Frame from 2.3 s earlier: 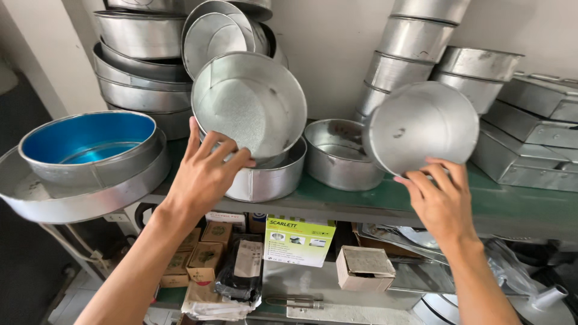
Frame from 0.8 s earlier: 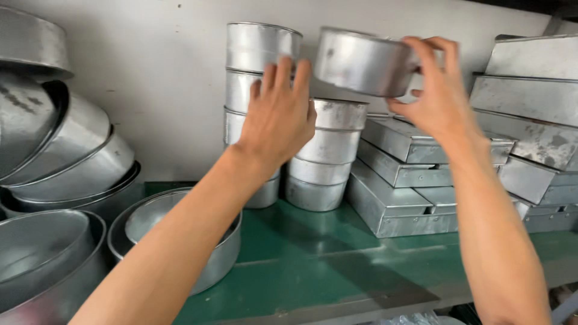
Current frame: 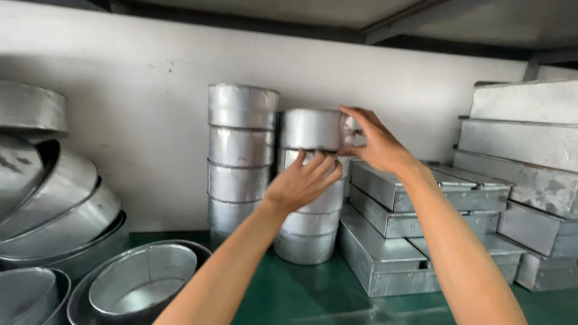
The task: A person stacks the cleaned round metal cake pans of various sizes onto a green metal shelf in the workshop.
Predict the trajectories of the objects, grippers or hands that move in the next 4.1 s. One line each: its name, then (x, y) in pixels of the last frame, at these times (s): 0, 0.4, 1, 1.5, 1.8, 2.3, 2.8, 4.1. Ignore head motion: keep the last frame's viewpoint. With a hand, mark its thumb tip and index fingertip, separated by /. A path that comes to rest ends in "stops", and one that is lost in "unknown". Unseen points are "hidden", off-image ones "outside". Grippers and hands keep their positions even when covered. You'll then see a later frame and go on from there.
medium round metal cake pan: (314, 130) (313, 128) (310, 134) (309, 134) (329, 151) stops
left hand: (322, 180)/(335, 160) (309, 177)/(319, 157) (306, 185)/(308, 159) (310, 201)/(315, 158) outside/(290, 286) outside outside outside
right hand: (335, 155)/(344, 107) (327, 142)/(345, 107) (318, 144)/(335, 109) (318, 161)/(332, 123) (271, 250)/(265, 232) outside outside outside

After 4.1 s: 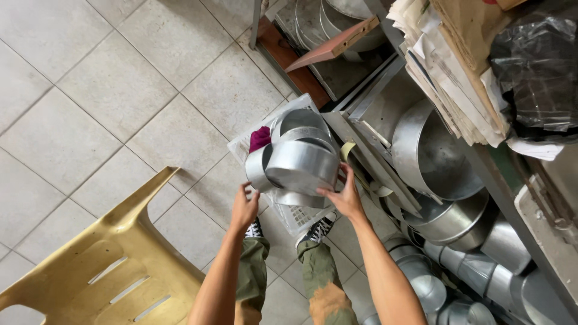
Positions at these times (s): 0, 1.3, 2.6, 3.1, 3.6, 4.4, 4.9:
medium round metal cake pan: (303, 167) (533, 303) hidden hidden hidden hidden hidden
left hand: (258, 191)/(250, 183) outside unknown
right hand: (316, 190)/(342, 163) (493, 307)/(502, 273) unknown

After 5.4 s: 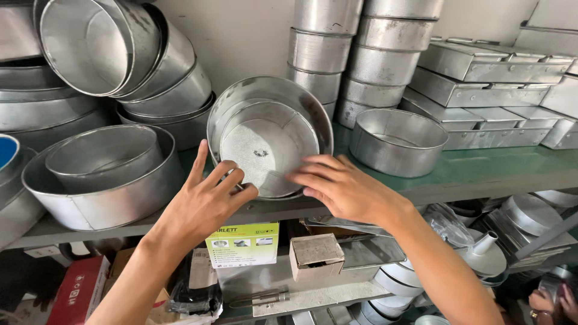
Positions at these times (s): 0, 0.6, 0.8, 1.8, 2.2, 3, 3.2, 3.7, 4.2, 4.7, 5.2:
small round cake pan with a mark on its base: (268, 149) (296, 113) (398, 60) (529, 52) (484, 60) (387, 105) (371, 106) outside outside outside outside
medium round cake pan with a dark stain: (270, 135) (270, 165) (277, 142) (417, 112) (410, 112) (404, 107) stops
left hand: (223, 186)/(242, 191) (268, 203)/(243, 165) (273, 176)/(247, 156) (422, 144)/(364, 87) (410, 139)/(354, 109) (347, 163)/(326, 138) (340, 147)/(317, 110) outside outside outside outside
right hand: (308, 196)/(295, 179) (346, 120)/(343, 123) (457, 95)/(446, 98) outside/(577, 82) (545, 78)/(533, 77) (406, 155)/(410, 154) (381, 172)/(474, 83) outside outside outside outside

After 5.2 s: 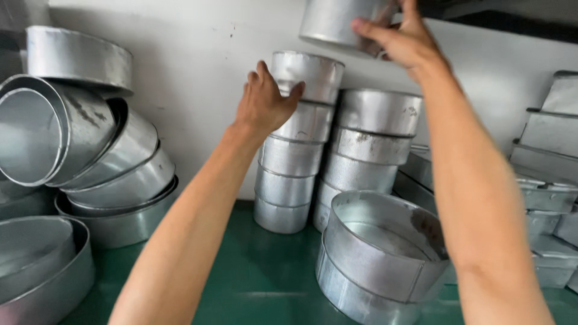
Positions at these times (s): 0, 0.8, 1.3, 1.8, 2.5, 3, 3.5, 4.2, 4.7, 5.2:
small round cake pan with a mark on its base: (345, 23) (309, 34) (312, 31) (312, 37) (302, 42) (300, 41) (306, 44) (305, 41) (302, 42) (293, 50)
left hand: (303, 84)/(269, 73) (312, 79)/(266, 56) (302, 91)/(262, 55) (247, 185)/(251, 129) (278, 72)/(251, 71) (303, 66)/(259, 67) (303, 58)/(259, 66) (310, 87)/(253, 81) (310, 98)/(251, 76) (277, 159)/(262, 107)
right hand: (355, 25)/(387, 1) (312, 51)/(351, 40) (321, 45)/(362, 41) (330, 132)/(353, 102) (332, 48)/(359, 63) (323, 59)/(346, 57) (312, 65)/(341, 67) (305, 72)/(335, 67) (307, 54)/(340, 62) (294, 110)/(302, 90)

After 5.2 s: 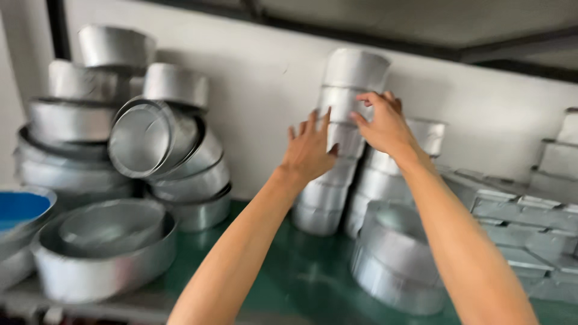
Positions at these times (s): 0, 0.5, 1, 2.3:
small dull round metal cake pan: (112, 226) (112, 226) (138, 217) (263, 216)
left hand: (338, 149)/(328, 110) outside outside outside
right hand: (353, 114)/(359, 99) (197, 279)/(200, 252) (118, 244)/(128, 243) (259, 282)/(262, 278)

